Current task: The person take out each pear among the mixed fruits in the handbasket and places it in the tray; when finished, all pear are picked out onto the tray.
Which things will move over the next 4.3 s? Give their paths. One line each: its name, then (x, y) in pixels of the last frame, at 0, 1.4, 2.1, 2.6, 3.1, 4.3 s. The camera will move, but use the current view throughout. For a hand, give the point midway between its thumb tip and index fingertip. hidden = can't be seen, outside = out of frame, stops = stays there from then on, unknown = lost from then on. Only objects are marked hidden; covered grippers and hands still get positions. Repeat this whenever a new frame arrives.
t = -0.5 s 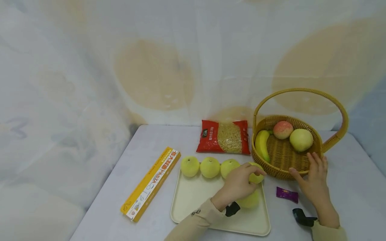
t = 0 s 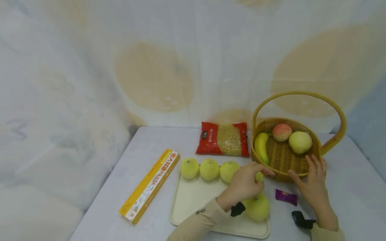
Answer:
pale yellow pear: (300, 142) (300, 142) (301, 151) (298, 158) (294, 165) (252, 164)
left hand: (267, 179) (295, 128) (306, 140) unknown

